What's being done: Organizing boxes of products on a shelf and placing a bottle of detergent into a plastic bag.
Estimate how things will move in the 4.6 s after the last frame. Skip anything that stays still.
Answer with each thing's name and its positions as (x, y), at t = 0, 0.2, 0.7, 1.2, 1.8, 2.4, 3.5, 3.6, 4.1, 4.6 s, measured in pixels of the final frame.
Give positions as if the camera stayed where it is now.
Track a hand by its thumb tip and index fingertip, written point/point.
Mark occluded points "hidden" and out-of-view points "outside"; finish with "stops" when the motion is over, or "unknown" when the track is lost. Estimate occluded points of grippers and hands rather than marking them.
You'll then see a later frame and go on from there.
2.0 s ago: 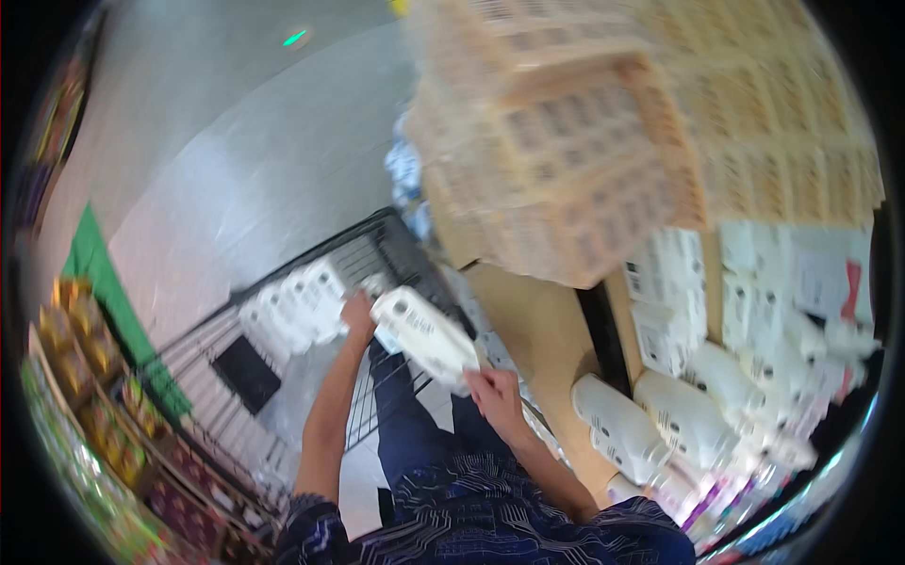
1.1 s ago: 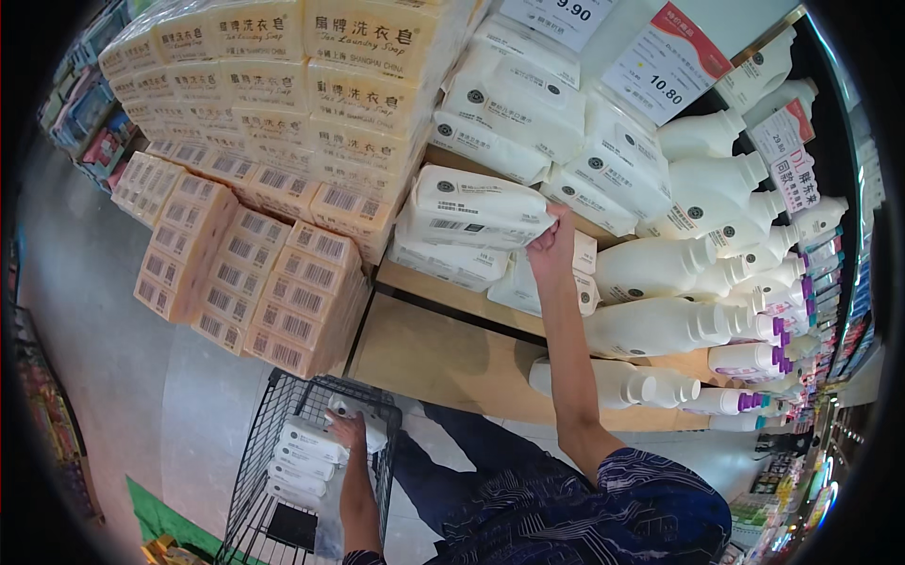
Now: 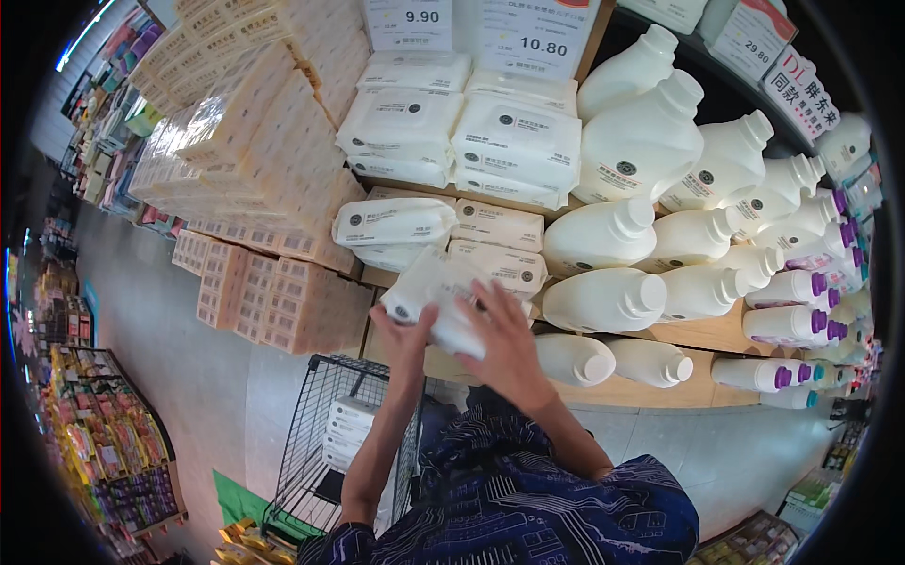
white wet wipes pack: (393, 222) (393, 222) (412, 213) (419, 212) stops
white wet wipes pack: (438, 304) (502, 245) (491, 234) (499, 232) (515, 241) stops
white wet wipes pack: (353, 417) (353, 417) (353, 417) (353, 417) (353, 417) (368, 412) (360, 424) (374, 416) (406, 309) (401, 305)
white wet wipes pack: (348, 434) (348, 434) (348, 434) (348, 434) (348, 434) (348, 434) (354, 431) (363, 417) (352, 430) (393, 338)
left hand: (429, 305)/(394, 295) (463, 273)/(455, 265) (394, 235)/(383, 187) (389, 231)/(400, 186) (401, 330)/(366, 308) (349, 438)/(339, 441) (375, 421)/(347, 421) (372, 417)/(340, 417) (352, 430)/(319, 436) (397, 338)/(355, 342)
right hand: (463, 355)/(463, 298) (496, 285)/(507, 242) (513, 266)/(522, 213) (519, 264)/(519, 213) (470, 285)/(475, 246) (369, 435)/(363, 404) (378, 431)/(381, 404) (390, 434)/(392, 399) (428, 338)/(432, 302) (448, 356)/(454, 327)

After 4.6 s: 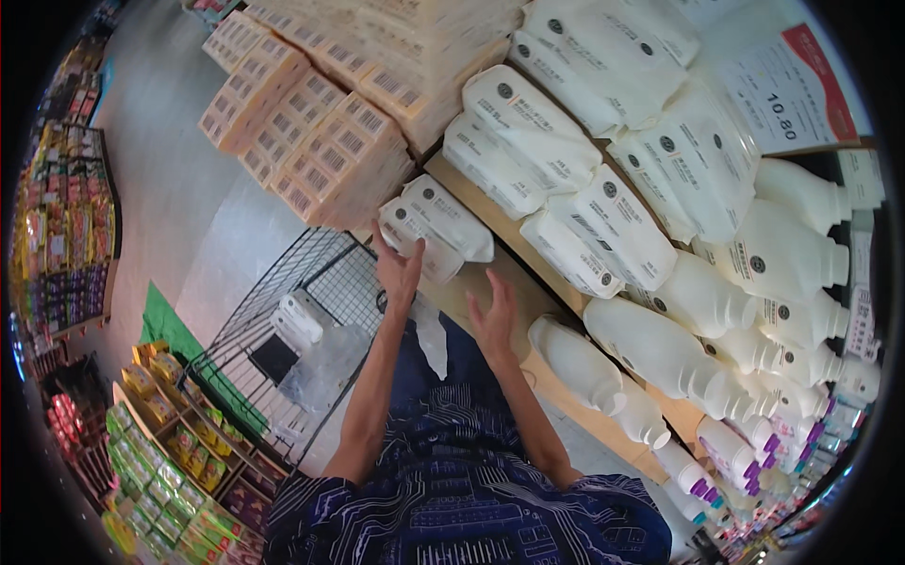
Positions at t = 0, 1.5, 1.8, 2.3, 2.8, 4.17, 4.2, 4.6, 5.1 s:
white wet wipes pack: (307, 311) (320, 309) (333, 317) (372, 339) (436, 339) (523, 276) (525, 277) (522, 287) (522, 287)
white wet wipes pack: (293, 329) (293, 329) (292, 321) (292, 320) (297, 318) (440, 342) (447, 343) (499, 304) (496, 312)
left hand: (425, 244)/(374, 223) (305, 324)/(288, 324) (316, 321)/(297, 315) (310, 318)/(289, 328) (318, 321)/(287, 326) (433, 341)/(410, 327) (443, 342)/(418, 328) (499, 323)/(475, 301) (376, 369)/(355, 358)
right hand: (472, 294)/(495, 269) (323, 322)/(333, 306) (341, 332)/(351, 325) (384, 364)/(397, 352) (433, 378)/(452, 360) (513, 298)/(521, 275) (515, 297)/(523, 275) (508, 347)/(524, 329) (490, 369)/(500, 352)

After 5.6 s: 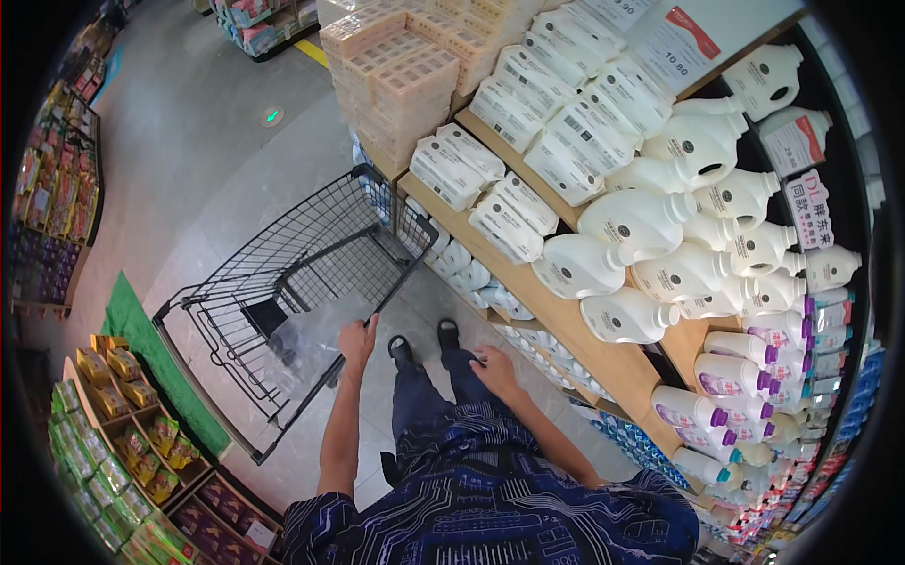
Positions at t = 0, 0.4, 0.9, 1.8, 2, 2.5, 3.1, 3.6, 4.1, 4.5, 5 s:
black wire shopping cart: (304, 304) (332, 337) (383, 386) (444, 431) (461, 444) (482, 466) (497, 478) (505, 478) (516, 489) stops
left hand: (380, 316)/(366, 329) (414, 368)/(397, 376) (468, 425)/(449, 430) (527, 463)/(509, 467) (539, 470)/(522, 473) (554, 479)/(538, 484) (571, 489)/(553, 495) (580, 493)/(562, 497) (569, 496)/(548, 499) stops
right hand: (473, 362)/(477, 348) (467, 365)/(472, 356) (482, 381)/(482, 394) (534, 422)/(535, 423) (548, 430)/(546, 433) (567, 444)/(563, 446) (578, 451)/(576, 450) (580, 449)/(579, 450) (593, 475)/(600, 458) (594, 483)/(596, 460) (590, 477)/(589, 455)

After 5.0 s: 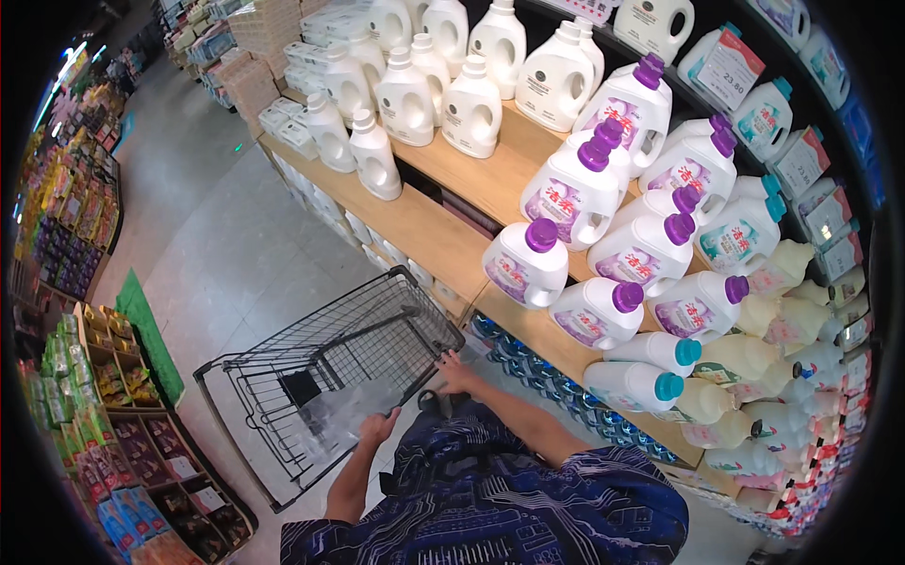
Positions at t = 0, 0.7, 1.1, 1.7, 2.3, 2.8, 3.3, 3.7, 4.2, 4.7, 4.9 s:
black wire shopping cart: (328, 381) (330, 383) (328, 386) (331, 384) (337, 383) (344, 386) stops
translucent plastic bag: (344, 415) (344, 415) (344, 415) (344, 415) (344, 415) (344, 415) (344, 415) (344, 415) (344, 415) (365, 399) (357, 379)
white detergent bottle with purple cap: (526, 263) (526, 263) (526, 263) (526, 263) (526, 263) (526, 263) (526, 263) (525, 263) (526, 273) (515, 297) (521, 366)
left hand: (400, 409)/(384, 422) (406, 408)/(390, 421) (406, 407)/(391, 421) (406, 407)/(390, 420) (409, 413)/(390, 425) (420, 419)/(402, 430) (365, 431)/(345, 414) (346, 447)/(330, 428) (342, 430)/(321, 417) (337, 375)/(343, 382) (334, 361)/(345, 368)
right hand: (442, 394)/(434, 360) (442, 394)/(444, 360) (439, 394)/(446, 359) (438, 392)/(444, 360) (439, 399)/(447, 367) (451, 399)/(458, 370) (542, 291)/(573, 272) (529, 285)/(544, 274) (533, 299)/(544, 286) (529, 306)/(536, 301) (544, 382)/(551, 376)

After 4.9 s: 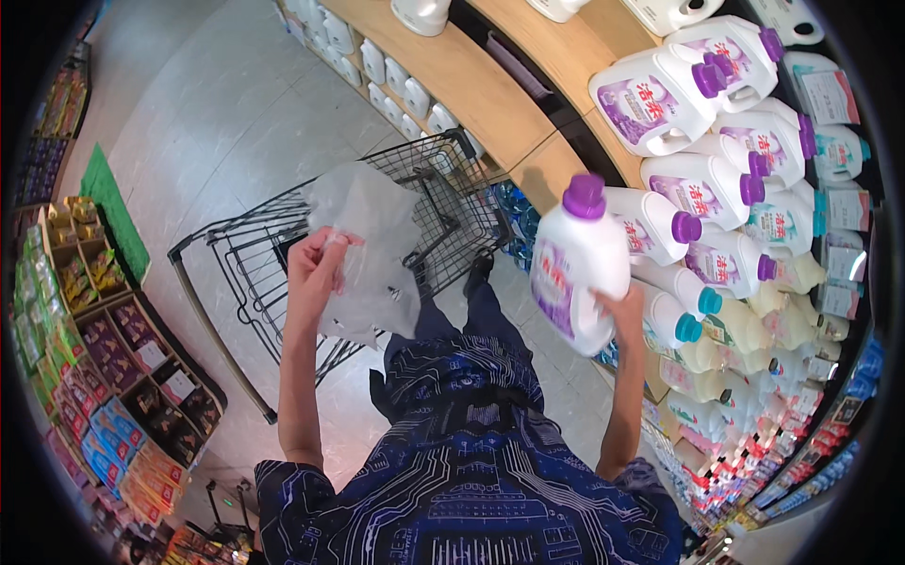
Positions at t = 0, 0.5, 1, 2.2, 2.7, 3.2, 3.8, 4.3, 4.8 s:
translucent plastic bag: (362, 251) (448, 266) (420, 238) (344, 195) (441, 250) (504, 293) (618, 380) (518, 309) (528, 312)
white detergent bottle with purple cap: (580, 268) (547, 358) (554, 392) (536, 391) (576, 406) (680, 474) (639, 453) (565, 379) (567, 378)
left hand: (348, 234)/(362, 242) (430, 248)/(435, 249) (384, 313)/(376, 295) (468, 321)/(465, 310) (533, 311)/(539, 289) (641, 331)/(653, 313) (722, 510)/(718, 487) (492, 297)/(495, 299) (569, 352)/(566, 309)
right hand: (592, 290)/(597, 284) (538, 387)/(549, 377) (538, 409)/(545, 404) (522, 411)/(528, 408) (561, 425)/(567, 418) (660, 499)/(647, 464) (633, 462)/(621, 437) (568, 390)/(561, 379) (567, 379)/(556, 372)

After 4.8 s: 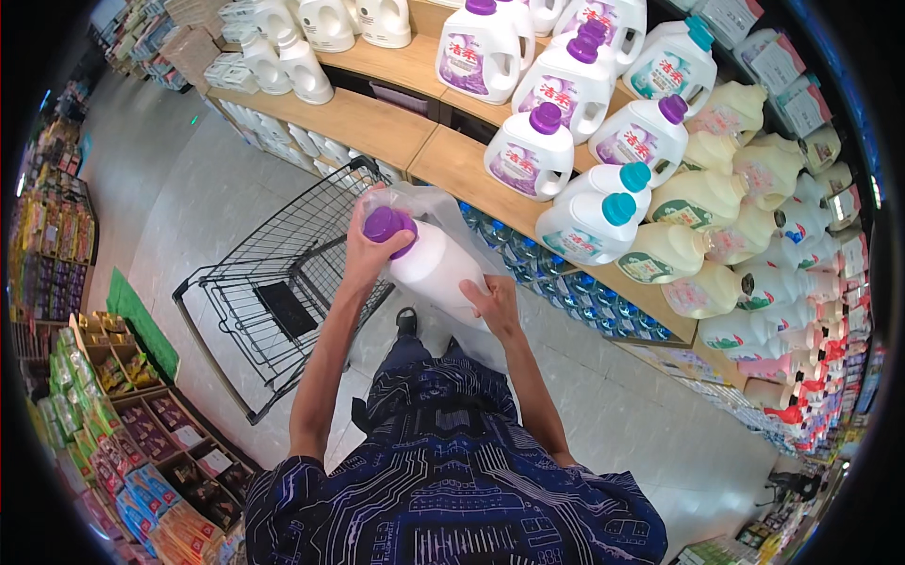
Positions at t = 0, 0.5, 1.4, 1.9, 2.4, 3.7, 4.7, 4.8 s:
translucent plastic bag: (441, 261) (426, 254) (324, 240) (325, 259) (317, 274) (319, 272) (342, 268) (334, 281)
white detergent bottle with purple cap: (431, 266) (430, 286) (333, 234) (294, 247) (295, 278) (319, 295) (344, 292) (337, 299)
left hand: (407, 232)/(394, 200) (422, 257)/(403, 239) (229, 250)/(242, 240) (251, 308)/(268, 314) (261, 328)/(264, 334) (298, 338)/(280, 302) (328, 322)/(313, 308) (330, 322)/(315, 310)
right hand: (457, 283)/(461, 290) (466, 276)/(459, 307) (374, 217)/(386, 256) (312, 227)/(330, 250) (294, 264)/(317, 276) (308, 294)/(324, 294) (332, 291)/(339, 286) (334, 290)/(343, 286)

